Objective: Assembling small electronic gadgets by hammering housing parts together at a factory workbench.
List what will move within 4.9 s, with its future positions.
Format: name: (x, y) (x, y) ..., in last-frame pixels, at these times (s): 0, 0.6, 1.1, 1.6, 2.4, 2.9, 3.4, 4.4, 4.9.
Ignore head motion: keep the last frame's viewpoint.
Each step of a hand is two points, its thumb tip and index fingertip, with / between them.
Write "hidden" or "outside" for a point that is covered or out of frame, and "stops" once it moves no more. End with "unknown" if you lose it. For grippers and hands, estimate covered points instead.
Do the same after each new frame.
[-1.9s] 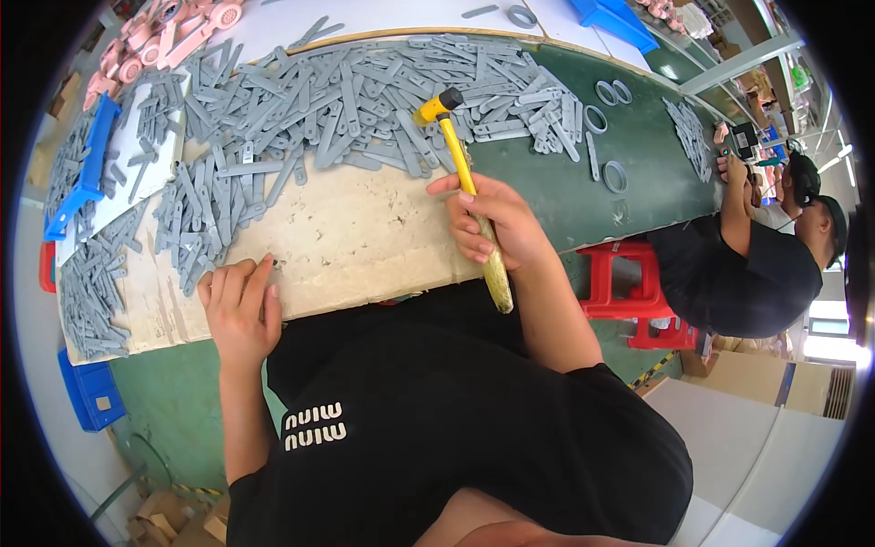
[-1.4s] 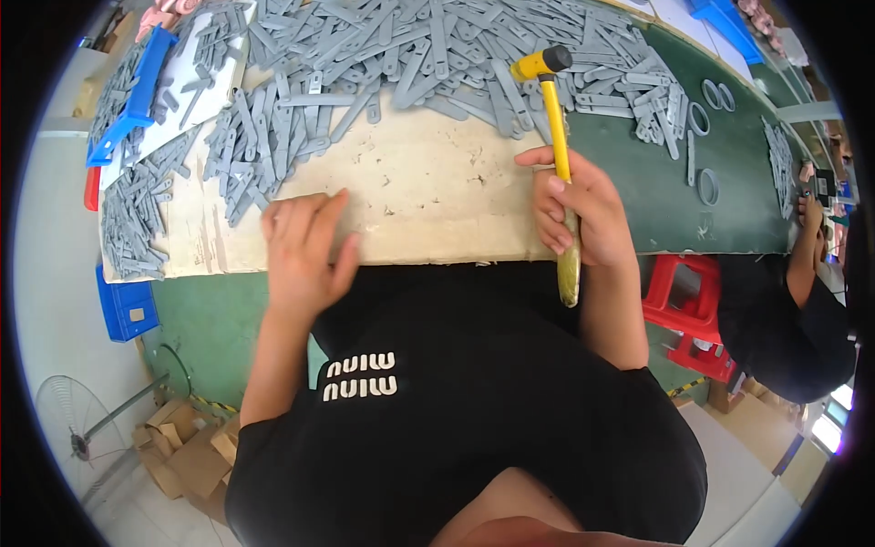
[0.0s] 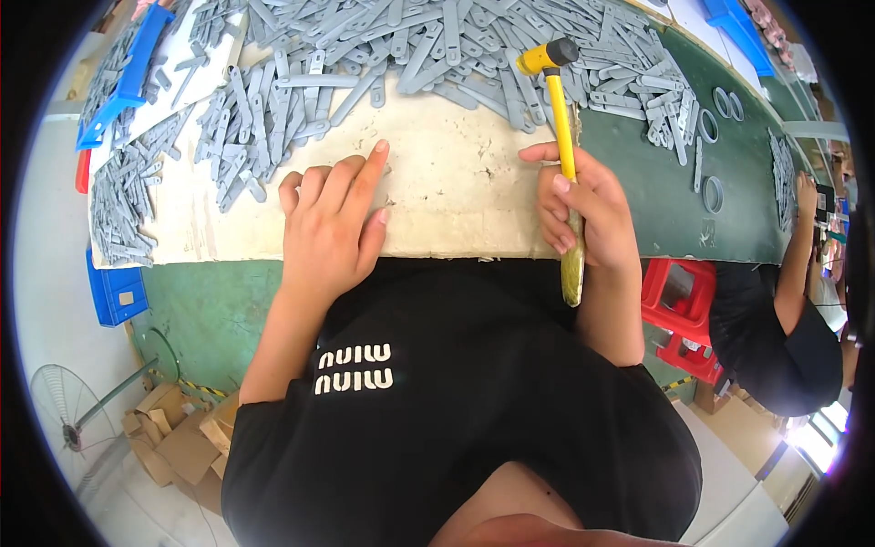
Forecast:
yellow mallet: (566, 150) (570, 152) (573, 152) (575, 151) (591, 153) (593, 155) (585, 155) stops
left hand: (378, 212)/(379, 147) (381, 209)/(384, 144) (377, 209)/(372, 146) (372, 200)/(337, 139) (343, 186)/(352, 136) (339, 189)/(353, 141) (338, 200)/(349, 150) (320, 204)/(324, 171) (313, 194)/(302, 180)
right hand: (551, 175)/(523, 156) (561, 170)/(528, 151) (568, 160)/(532, 146) (571, 161)/(536, 146) (584, 159)/(550, 138) stops

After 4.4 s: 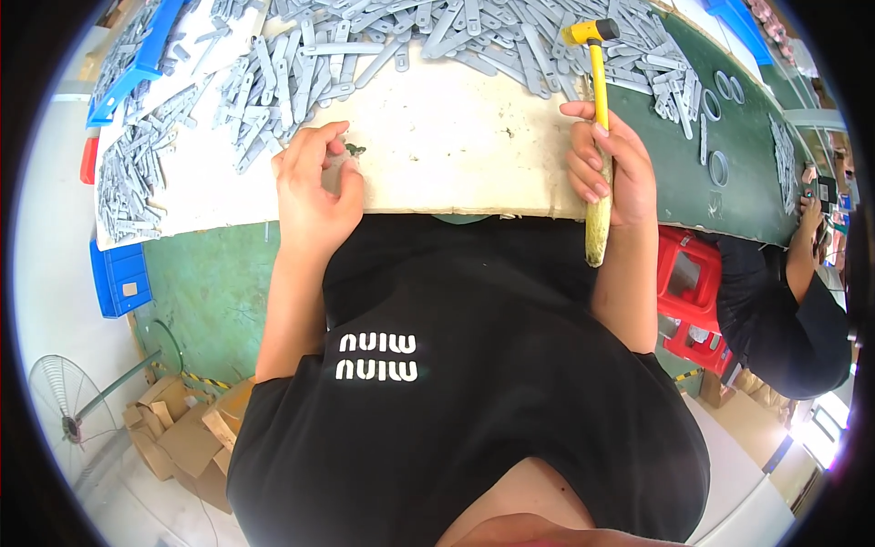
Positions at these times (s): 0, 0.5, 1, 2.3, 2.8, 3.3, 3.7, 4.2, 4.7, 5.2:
yellow mallet: (602, 120) (600, 118) (602, 119) (599, 121) (601, 119) (602, 120) (603, 121) (603, 121) (602, 121) (667, 128)
left hand: (341, 166)/(347, 132) (335, 155)/(325, 140) (323, 189)/(321, 178) (349, 144)/(359, 134) (348, 147)/(363, 136) (345, 140)/(362, 131) (350, 142)/(355, 138) (349, 148)/(354, 137) (409, 242)/(423, 232) (361, 194)/(378, 182)

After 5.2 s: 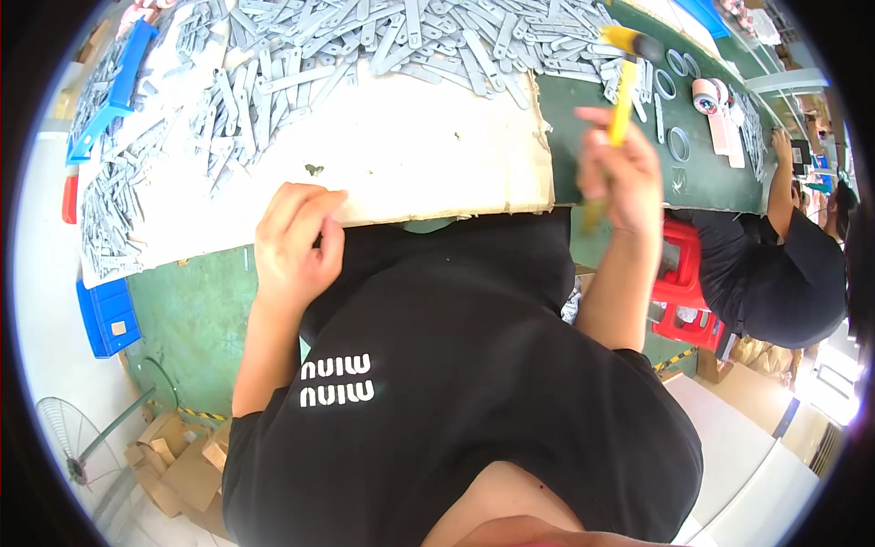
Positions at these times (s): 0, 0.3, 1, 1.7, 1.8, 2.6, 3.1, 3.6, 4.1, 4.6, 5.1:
yellow mallet: (622, 112) (756, 166) (764, 159) (525, 107) (540, 113) (563, 107) (549, 114) (531, 123) (562, 132) (600, 199) (567, 187)
pink handheld fan: (714, 112) (714, 112) (727, 106) (438, 143) (445, 147) (455, 153) (459, 148) (461, 138) (471, 143) (469, 137) (462, 136)
grey plastic cover strip: hidden hidden hidden (210, 158) (225, 172) (480, 146) (484, 149) (489, 149) (497, 149) stops
left hand: (324, 210)/(338, 196) (316, 193)/(325, 181) (297, 202)/(302, 187) (221, 171)/(212, 166) (251, 176)/(236, 171) (454, 167)/(475, 99) (463, 170)/(473, 145) (469, 167)/(474, 145) (475, 158)/(487, 145) stops
right hand: (593, 134)/(579, 114) (733, 168)/(755, 173) (747, 133)/(736, 132) (520, 113)/(503, 141) (519, 121)/(522, 137) (517, 131)/(506, 140) (511, 142)/(513, 135) (507, 142)/(515, 142) (558, 161)/(557, 123) (590, 229)/(600, 182) (571, 217)/(577, 169)

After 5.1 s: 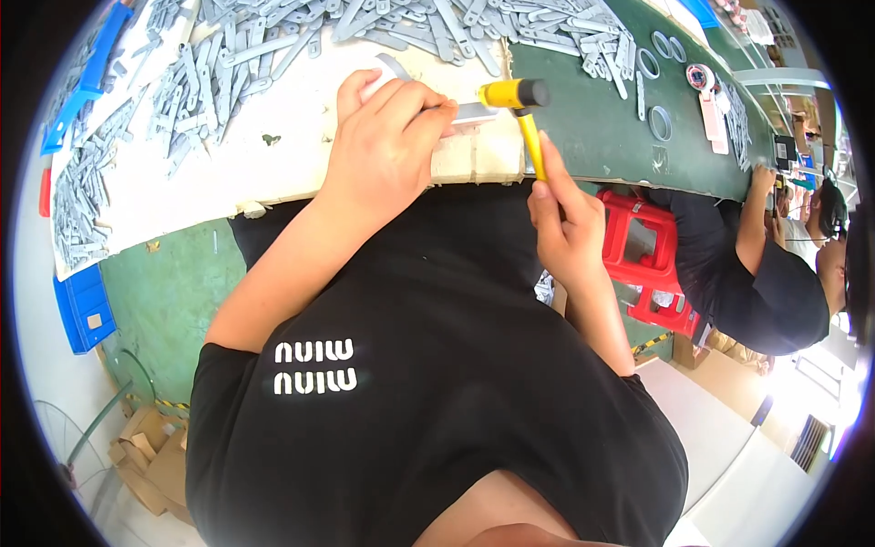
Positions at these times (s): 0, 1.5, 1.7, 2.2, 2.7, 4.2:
yellow mallet: (536, 157) (535, 147) (491, 146) (532, 122) (509, 162) (669, 131)
pink handheld fan: (424, 103) (427, 137) (428, 135) (433, 135) (432, 138) hidden
pink handheld fan: (708, 104) (708, 104) (708, 104) (708, 104) (708, 104) (591, 91)
grey plastic cover strip: (461, 114) (405, 124) (406, 123) (409, 122) (397, 133) hidden
left hand: (435, 124)/(446, 118) (392, 145)/(389, 125) (394, 146)/(391, 124) (394, 142)/(390, 123) (398, 147)/(354, 85) (203, 93)/(200, 79)
right hand: (540, 188)/(547, 138) (536, 210)/(544, 136) (524, 201)/(527, 125) (536, 188)/(547, 114) (512, 214)/(488, 142) (646, 108)/(621, 107)

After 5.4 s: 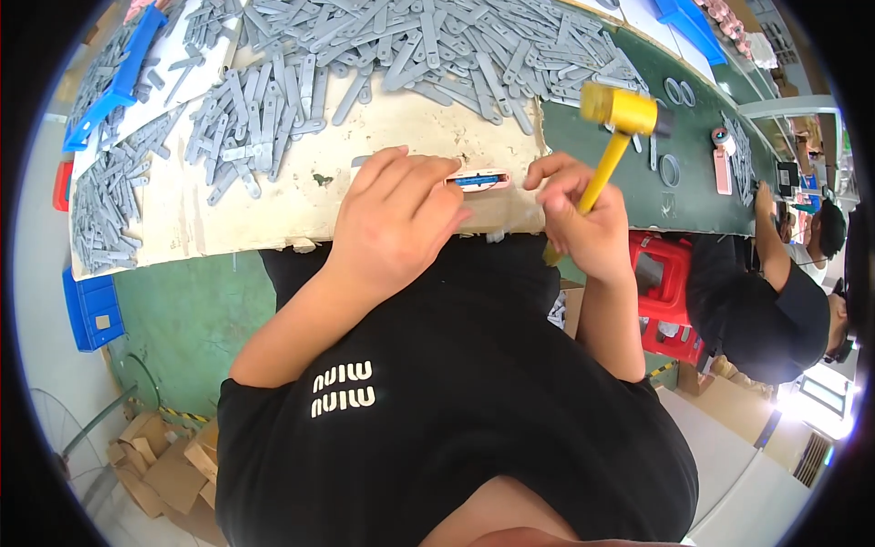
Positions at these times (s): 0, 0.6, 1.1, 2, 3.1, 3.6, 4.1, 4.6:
yellow mallet: (602, 175) (552, 225) (549, 186) (519, 144) (555, 193) (526, 216) (595, 205) (519, 172)
pink handheld fan: (448, 181) (438, 181) (439, 184) (400, 188) (417, 182) (419, 180) (415, 153) (432, 141)
grey plastic cover strip: hidden (487, 241) (491, 215) (442, 174) (458, 175) (457, 174) (426, 183) (418, 134)
left hand: (452, 207)/(456, 183) (451, 194)/(454, 180) (449, 193)/(445, 184) (424, 188)/(417, 149) (432, 184)/(438, 178) (428, 186)/(438, 178) (402, 197)/(435, 181) (395, 163)/(397, 145)
right hand: (543, 193)/(541, 198) (506, 228)/(508, 225) (511, 197)/(514, 200) (477, 169)/(469, 167) (555, 224)/(554, 170) (547, 249)/(541, 202) (580, 235)/(598, 186) (537, 208)/(533, 150)

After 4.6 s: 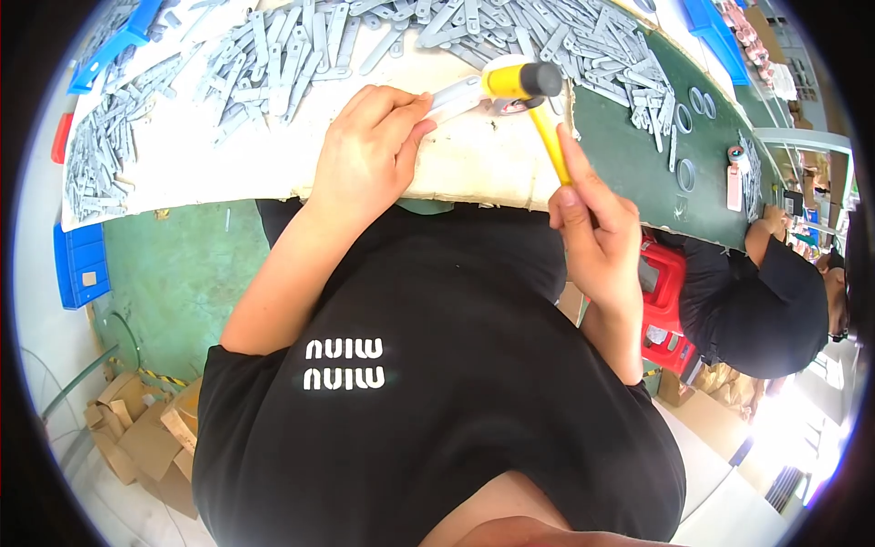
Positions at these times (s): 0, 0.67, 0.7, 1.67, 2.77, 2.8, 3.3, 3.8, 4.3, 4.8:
yellow mallet: (554, 148) (591, 120) (553, 129) (581, 132) (565, 157) (524, 143) (668, 124) (741, 193) (730, 207) (546, 121)
pink handheld fan: (476, 98) (487, 100) (484, 100) (494, 103) (481, 111) (482, 114) (450, 97) hidden hidden hidden
pink handheld fan: (734, 176) (734, 176) (734, 176) (734, 176) (734, 176) (734, 176) (734, 176) (729, 177) (703, 153) (437, 136)
grey plastic cover strip: (451, 96) (454, 102) (453, 102) (463, 104) (445, 115) (444, 116) hidden hidden hidden hidden
left hand: (422, 122)/(428, 103) (431, 127)/(437, 105) (431, 127)/(437, 105) (435, 130)/(442, 109) (438, 136)/(401, 62) (440, 137)/(400, 61) (393, 123)/(396, 107) unknown
right hand: (567, 187)/(571, 128) (563, 169)/(564, 112) (558, 172)/(553, 118) (574, 184)/(591, 128) (542, 190)/(535, 132) (537, 190)/(527, 133) (653, 144)/(663, 123) (725, 190)/(726, 194) (723, 195)/(713, 169) (535, 125)/(511, 128)

